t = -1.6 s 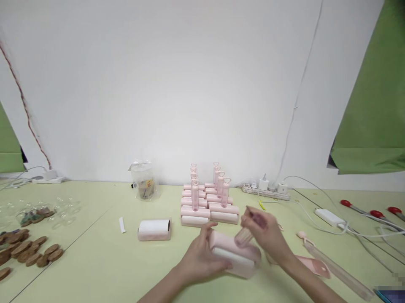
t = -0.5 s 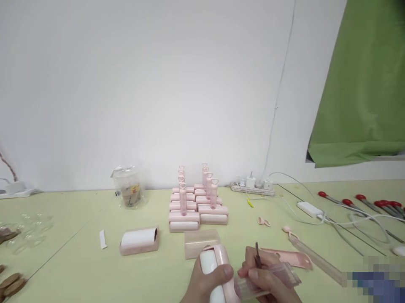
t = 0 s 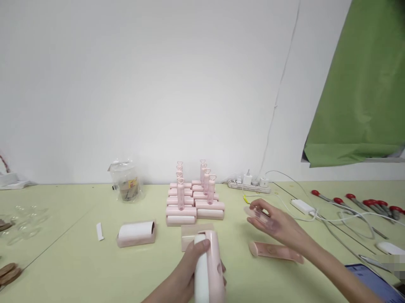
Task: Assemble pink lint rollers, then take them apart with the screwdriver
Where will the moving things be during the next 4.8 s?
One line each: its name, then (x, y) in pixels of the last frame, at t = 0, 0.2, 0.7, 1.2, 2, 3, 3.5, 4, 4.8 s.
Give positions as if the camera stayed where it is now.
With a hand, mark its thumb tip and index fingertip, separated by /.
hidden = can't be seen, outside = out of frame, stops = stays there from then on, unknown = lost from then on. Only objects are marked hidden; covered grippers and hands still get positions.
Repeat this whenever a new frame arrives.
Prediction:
small screwdriver: (244, 241) (240, 239) (233, 234) (244, 268) hidden hidden (200, 233) (201, 239) (214, 288)
pink lint roller frame: (215, 265) (213, 263) (224, 280) (218, 267) (224, 269) (255, 240) (269, 226) stops
clear pink roller handle: (262, 219) (266, 225) (251, 210) stops
white lint paper roll: (201, 269) (201, 269) (210, 282) (210, 271) (206, 268) (191, 240) (183, 232) (186, 241) (172, 241)
pink oval end cap: hidden hidden (208, 238) (217, 247) (224, 240) hidden hidden hidden outside
round pink roll plug: hidden hidden hidden hidden (201, 233) (196, 229) (188, 225) (192, 233) (191, 238)
left hand: (209, 240)/(217, 256) (202, 233)/(212, 248) (219, 247)/(214, 246) (226, 260)/(215, 253) (216, 239)/(205, 240) (206, 243)/(194, 227) (195, 241)/(185, 224) (191, 254)/(186, 235) (186, 248)/(184, 225)
right hand: (253, 220)/(253, 215) (274, 223)/(263, 222) (238, 237)/(236, 249) (235, 266)/(241, 286) (231, 250)/(218, 235) unknown

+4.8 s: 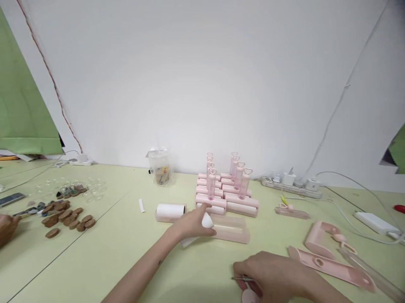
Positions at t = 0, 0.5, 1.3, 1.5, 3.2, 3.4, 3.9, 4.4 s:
small screwdriver: (244, 279) (231, 227) (269, 189) hidden (360, 254) (381, 269) (320, 273) (317, 278)
white lint paper roll: (202, 226) (202, 227) (229, 215) (239, 212) (175, 225) (166, 225) stops
clear pink roller cover: (228, 231) (228, 231) (228, 231) (228, 231) (175, 236) (167, 234) stops
round pink roll plug: (222, 226) (221, 229) (218, 243) (218, 243) hidden hidden hidden hidden
pink lint roller frame: (211, 202) (211, 202) (211, 202) (211, 202) (211, 202) (214, 201) (242, 246) (229, 250)
clear pink roller handle: (211, 188) (211, 188) (211, 188) (211, 188) (211, 188) (211, 188) (243, 227) (249, 240)
pink hanging loop cap: (212, 173) (212, 173) (212, 173) (212, 173) (212, 173) (212, 173) (247, 208) (274, 238)
white lint paper roll: (214, 210) (214, 210) (214, 210) (214, 210) (214, 210) (215, 208) (247, 259) (229, 238)
clear pink roller cover: (208, 212) (208, 212) (208, 212) (208, 212) (208, 212) (212, 212) (241, 264) (223, 245)
left hand: (215, 234)/(213, 213) (216, 244)/(220, 215) (242, 222)/(237, 205) (252, 226)/(244, 202) (189, 222)/(190, 197) (207, 218)/(207, 197) (233, 261)/(229, 240) (227, 259)/(232, 241)
right hand: outside/(249, 296) (228, 229)/(237, 238) (286, 181)/(272, 188) (248, 197)/(245, 199) (284, 256)/(281, 255) (309, 264)/(295, 261) (297, 227)/(289, 233) (282, 234)/(270, 219)

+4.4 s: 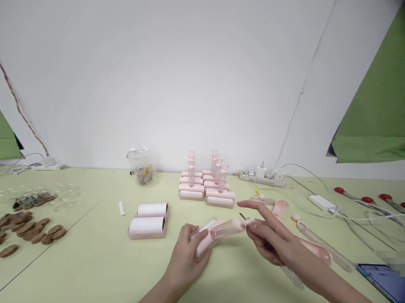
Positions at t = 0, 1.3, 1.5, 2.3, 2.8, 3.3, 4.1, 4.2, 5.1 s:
small screwdriver: (272, 251) (341, 232) (299, 209) (241, 231) hidden hidden hidden hidden (259, 256)
pink lint roller frame: (206, 241) (211, 247) (211, 245) (222, 265) (208, 238) (214, 248) (211, 229) (219, 221) (236, 257)
clear pink roller handle: (224, 229) (220, 229) (222, 228) (247, 246) (290, 212) (309, 231) (299, 235) stops
pink hanging loop cap: (241, 224) (297, 220) (291, 211) hidden hidden hidden hidden hidden hidden
white lint paper roll: (206, 229) (216, 254) (214, 254) (215, 255) (211, 251) (216, 260) (209, 241) (216, 230) (223, 260)
clear pink roller cover: (203, 237) (217, 257) (218, 257) (214, 251) (214, 252) (218, 264) (213, 249) (208, 241) (203, 239)
pink oval end cap: hidden hidden hidden hidden hidden hidden (206, 227) (212, 218) (229, 238)
left hand: (206, 249)/(211, 232) (208, 255)/(210, 239) (207, 256)/(209, 237) (222, 277)/(229, 252) (203, 250)/(199, 225) (209, 265)/(207, 244) (209, 259)/(194, 222) (207, 255)/(189, 217) (224, 276)/(225, 247)
right hand: (247, 219)/(240, 208) (296, 227)/(290, 216) (284, 222)/(297, 217) (236, 243)/(246, 251) (273, 201)/(284, 212) (286, 219)/(299, 220) (218, 237)/(215, 227) (228, 230)/(222, 217) (254, 258)/(248, 259)

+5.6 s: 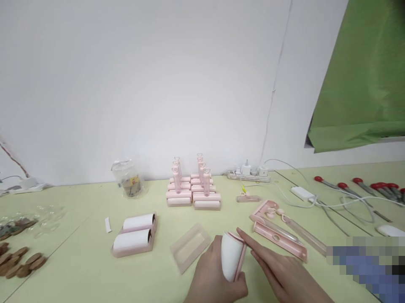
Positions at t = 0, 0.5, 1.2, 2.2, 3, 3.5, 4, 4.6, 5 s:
small screwdriver: (247, 251) (254, 243) (261, 249) hidden hidden hidden hidden (203, 219) (202, 213)
pink lint roller frame: (241, 260) (246, 244) (248, 244) (248, 251) (257, 229) (267, 232) (214, 254) stops
white lint paper roll: (230, 257) (236, 248) (233, 247) (238, 259) (247, 236) (257, 238) (196, 223) (186, 235) (183, 235)
pink oval end cap: (236, 237) (241, 231) (240, 234) (244, 247) (252, 225) (239, 246) (220, 274) stops
round pink roll plug: hidden hidden hidden hidden hidden hidden (198, 210) (191, 228) (191, 224)
left hand: (237, 276)/(232, 248) (239, 257)/(236, 249) (236, 252)/(231, 239) (244, 265)/(238, 251) (249, 242)/(244, 231) (251, 247)/(251, 231) (200, 228)/(195, 210) (182, 243)/(188, 221) (180, 241)/(185, 221)
right hand: (264, 259)/(240, 232) (259, 250)/(245, 226) (263, 253)/(247, 227) (257, 256)/(241, 236) (259, 236)/(250, 227) (261, 236)/(253, 240) unknown

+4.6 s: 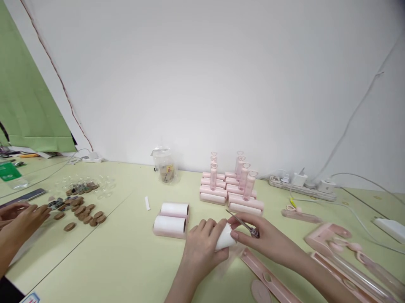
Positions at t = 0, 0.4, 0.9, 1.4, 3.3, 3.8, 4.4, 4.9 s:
small screwdriver: (247, 226) (246, 219) (244, 240) (263, 286) hidden hidden (281, 225) (265, 249)
pink lint roller frame: (269, 279) (269, 279) (269, 279) (269, 279) (269, 279) (258, 267) (302, 259) (317, 269)
white lint paper roll: (223, 237) (219, 235) (201, 220) (198, 217) (223, 250) (196, 235) (172, 222) (171, 215)
clear pink roller cover: (229, 258) (229, 258) (229, 258) (229, 258) (234, 250) (203, 240) (174, 231) (171, 223)
pink oval end cap: (261, 292) (261, 292) (261, 292) (249, 275) hidden hidden hidden hidden
round pink roll plug: (234, 232) (234, 228) (220, 258) (220, 258) hidden hidden hidden hidden
pink lint roller head: (246, 205) (246, 205) (246, 205) (246, 205) (246, 205) (246, 205) (246, 205) (240, 225)
clear pink roller handle: (249, 187) (249, 187) (249, 187) (249, 187) (249, 187) (249, 187) (249, 187) (243, 252)
left hand: (219, 242)/(227, 222) (216, 240)/(222, 221) (205, 221)/(200, 208) (203, 217)/(197, 207) (224, 256)/(220, 241) unknown
right hand: (234, 231)/(230, 228) (235, 229)/(238, 225) (236, 249)/(238, 253) (270, 283)/(261, 293) unknown

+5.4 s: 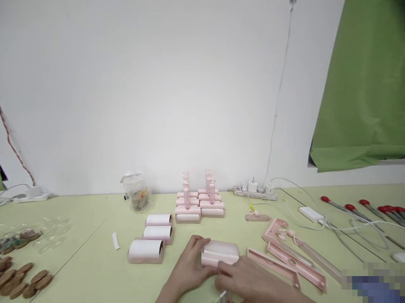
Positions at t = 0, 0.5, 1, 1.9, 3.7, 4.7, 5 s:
small screwdriver: (221, 296) (242, 273) (262, 251) (276, 264) hidden (271, 231) (261, 279)
pink lint roller head: (220, 256) (221, 235) (208, 268) (210, 273) hidden outside (220, 296)
clear pink roller handle: (224, 290) (232, 221) (236, 257) (243, 267) (300, 270) (273, 242) (265, 234)
left hand: (214, 268)/(211, 241) (207, 258)/(198, 230) (211, 266)/(224, 278) (220, 273)/(216, 270) (266, 267)/(266, 259) (228, 288)/(218, 272) (231, 296)/(217, 257)
right hand: (234, 295)/(224, 286) (227, 220)/(227, 221) (254, 266)/(247, 256) (261, 258)/(257, 245) (300, 251)/(293, 263) (288, 241)/(273, 234) (260, 279)/(253, 283)

